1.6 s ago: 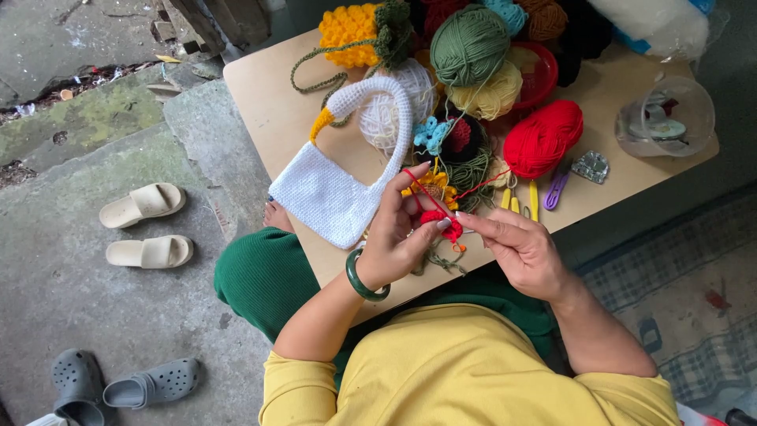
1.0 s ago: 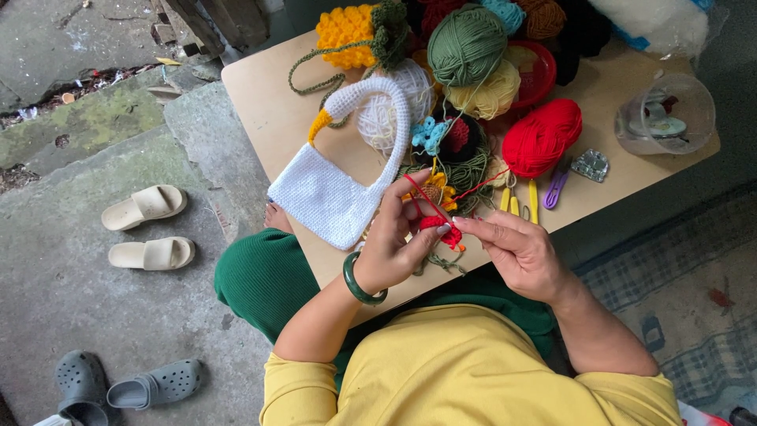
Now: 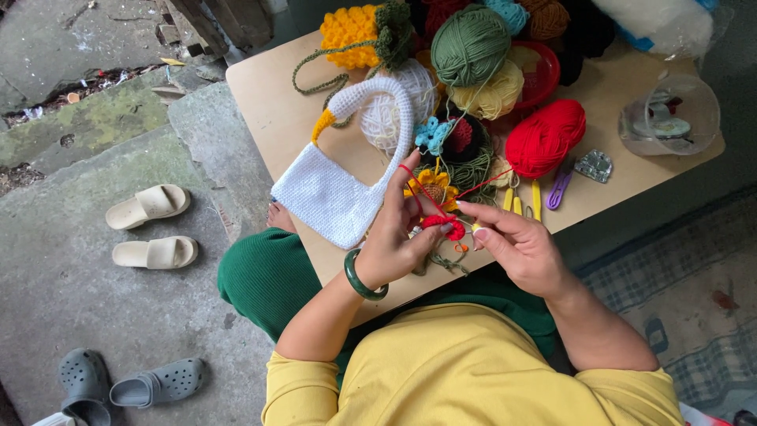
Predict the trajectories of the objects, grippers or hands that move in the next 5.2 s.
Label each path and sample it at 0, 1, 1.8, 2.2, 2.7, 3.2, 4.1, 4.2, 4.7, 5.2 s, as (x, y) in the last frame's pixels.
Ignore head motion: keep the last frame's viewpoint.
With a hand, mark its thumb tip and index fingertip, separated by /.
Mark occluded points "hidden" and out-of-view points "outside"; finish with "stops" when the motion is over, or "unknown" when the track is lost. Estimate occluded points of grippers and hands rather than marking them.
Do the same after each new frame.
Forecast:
left hand: (447, 229)/(416, 154) (448, 224)/(415, 147) (444, 220)/(409, 159) (447, 217)/(391, 163) (457, 219)/(402, 148) (448, 221)/(400, 149) (441, 222)/(411, 148) (439, 221)/(412, 151) (445, 229)/(425, 157) (441, 224)/(425, 159)
right hand: (479, 231)/(460, 204) (479, 229)/(461, 210) (476, 228)/(461, 209) (471, 221)/(458, 196) (470, 222)/(459, 198) (472, 226)/(467, 197) (483, 227)/(467, 218) (484, 229)/(468, 222) (469, 227)/(448, 206) (469, 229)/(450, 212)

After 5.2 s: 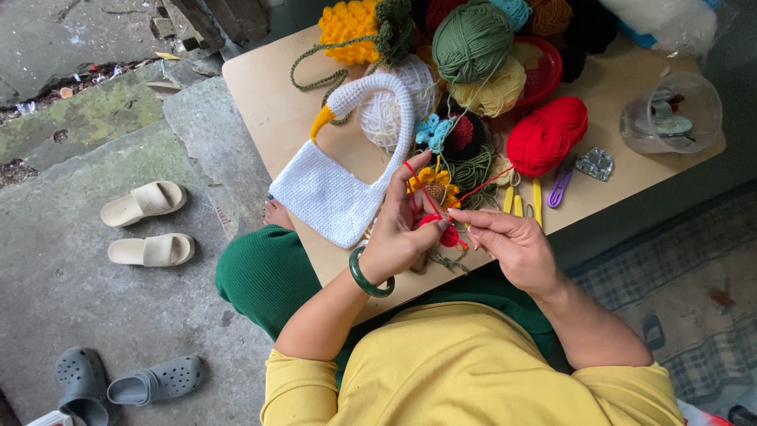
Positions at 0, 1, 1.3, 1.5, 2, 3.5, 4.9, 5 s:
small red crochet piece: (442, 231) (453, 221) (448, 242) (462, 245) (442, 225) (453, 233) (447, 200) (445, 199)
yellow-handled crochet hook: (467, 226) (480, 226) (477, 242) (486, 241) (470, 231) (473, 228) hidden hidden
left hand: (442, 223)/(426, 156) (441, 210)/(431, 179) (411, 229)/(427, 240) (421, 225)/(439, 253) (444, 228)/(455, 189) (440, 230)/(438, 172) (434, 214)/(423, 182) (432, 211)/(429, 185)
right hand: (470, 228)/(451, 211) (486, 228)/(469, 210) (482, 243)/(461, 226) (486, 245)/(466, 227) (477, 233)/(457, 215) (479, 229)/(454, 214) (482, 223)/(443, 204) (477, 224)/(440, 202)

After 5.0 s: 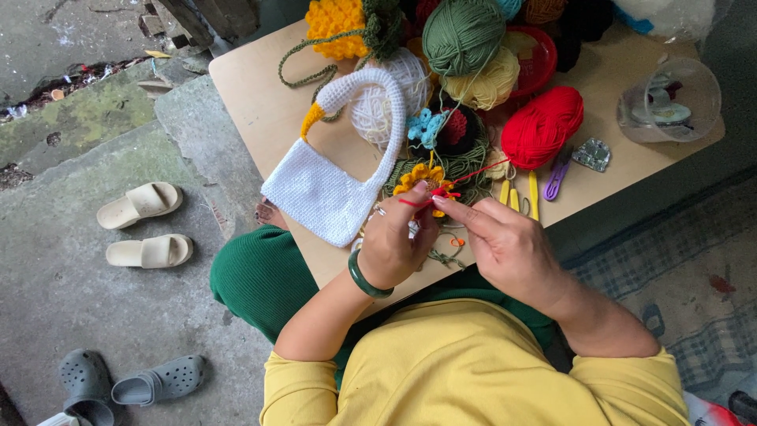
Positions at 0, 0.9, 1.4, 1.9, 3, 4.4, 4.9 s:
left hand: (427, 208)/(422, 182) (429, 202)/(381, 155) (429, 204)/(380, 156) (431, 203)/(382, 157) (431, 205)/(401, 168) (429, 199)/(368, 153) (433, 199)/(372, 140)
right hand: (473, 220)/(435, 199) (461, 212)/(431, 192) (470, 214)/(436, 190) (466, 218)/(436, 192) (471, 220)/(441, 198) (460, 213)/(441, 186) (452, 207)/(441, 183)

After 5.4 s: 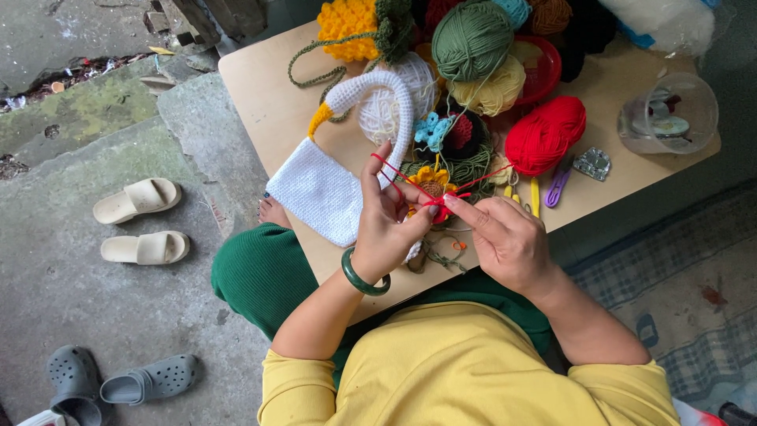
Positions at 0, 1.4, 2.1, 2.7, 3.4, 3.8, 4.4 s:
small red crochet piece: (440, 208) (443, 220) (453, 237) (441, 205) (434, 218) (429, 225) (445, 224)
yellow-handled crochet hook: hidden (465, 223) (478, 235) (455, 212) (467, 222) stops
left hand: (438, 209)/(388, 146) (442, 220)/(413, 151) (432, 225)/(454, 212) (442, 208)/(438, 178) (438, 212)/(438, 173) (434, 218)/(442, 183) (449, 224)/(453, 184)
right hand: (474, 215)/(448, 200) (472, 225)/(451, 203) (484, 238)/(457, 220) (460, 213)/(450, 187) (472, 218)/(461, 207) (479, 224)/(467, 218) (471, 229)/(454, 209)

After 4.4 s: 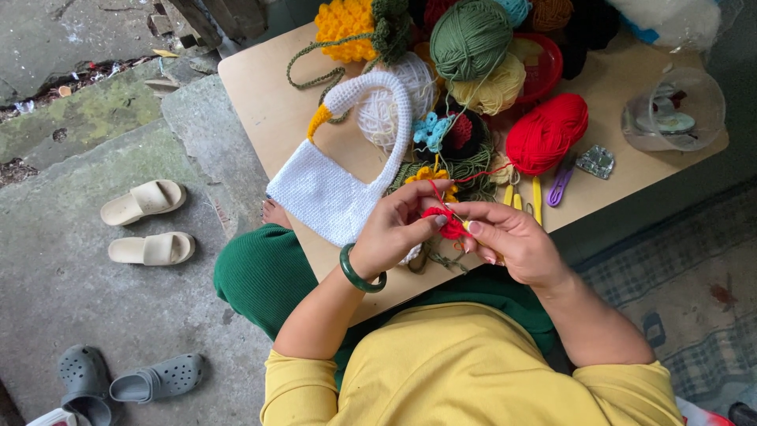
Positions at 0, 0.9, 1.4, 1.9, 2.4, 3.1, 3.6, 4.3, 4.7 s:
small red crochet piece: (445, 222) (446, 224) (443, 217) (433, 201) (436, 208) (441, 206) (438, 212) (439, 224) (444, 216)
left hand: (448, 223)/(452, 182) (444, 216)/(445, 178) (438, 211)/(440, 174) (426, 204)/(421, 179) (436, 208)/(416, 159) (439, 209)/(444, 173) (441, 212)/(430, 163) (438, 219)/(442, 178) (445, 215)/(441, 172)
right hand: (471, 227)/(454, 207) (477, 225)/(452, 208) (484, 224)/(451, 207) (462, 213)/(438, 192) (456, 212)/(440, 194) (466, 218)/(449, 196) (467, 217)/(456, 202) (482, 229)/(464, 213) (471, 219)/(452, 199)

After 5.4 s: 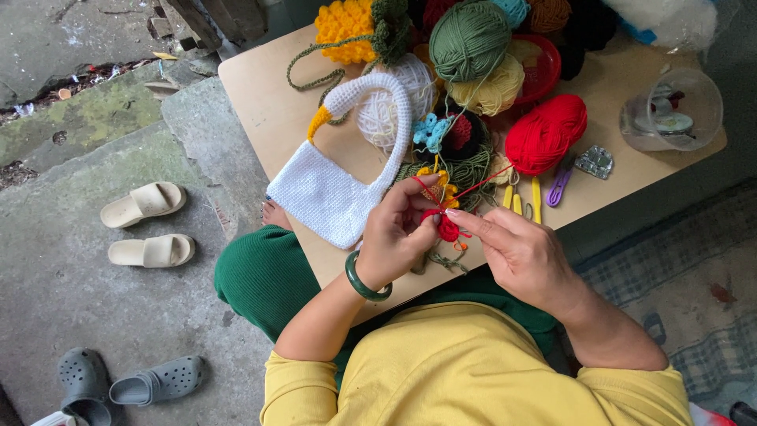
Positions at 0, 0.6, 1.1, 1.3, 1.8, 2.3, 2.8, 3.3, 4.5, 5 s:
small red crochet piece: (444, 225) (439, 216) (439, 207) (432, 208) (439, 217) (444, 221) (439, 217) (432, 223) (442, 225) (442, 231)
yellow-handled crochet hook: hidden hidden (450, 218) (451, 215) (458, 219) (466, 224) (460, 217) (461, 215) (467, 221) (472, 225)
left hand: (437, 217)/(435, 177) (438, 221)/(452, 197) (431, 210)/(401, 169) (431, 211)/(399, 157) (433, 215)/(410, 158) (437, 218)/(428, 167) (447, 216)/(428, 166) (439, 216)/(426, 165) (445, 221)/(441, 172) (439, 218)/(436, 174)
right hand: (484, 230)/(450, 215) (478, 229)/(447, 212) (453, 217)/(446, 198) (453, 216)/(445, 200) (480, 220)/(445, 202) (465, 223)/(448, 205) (463, 222)/(463, 203) (472, 222)/(462, 215) (473, 225)/(457, 207) (480, 229)/(454, 213)

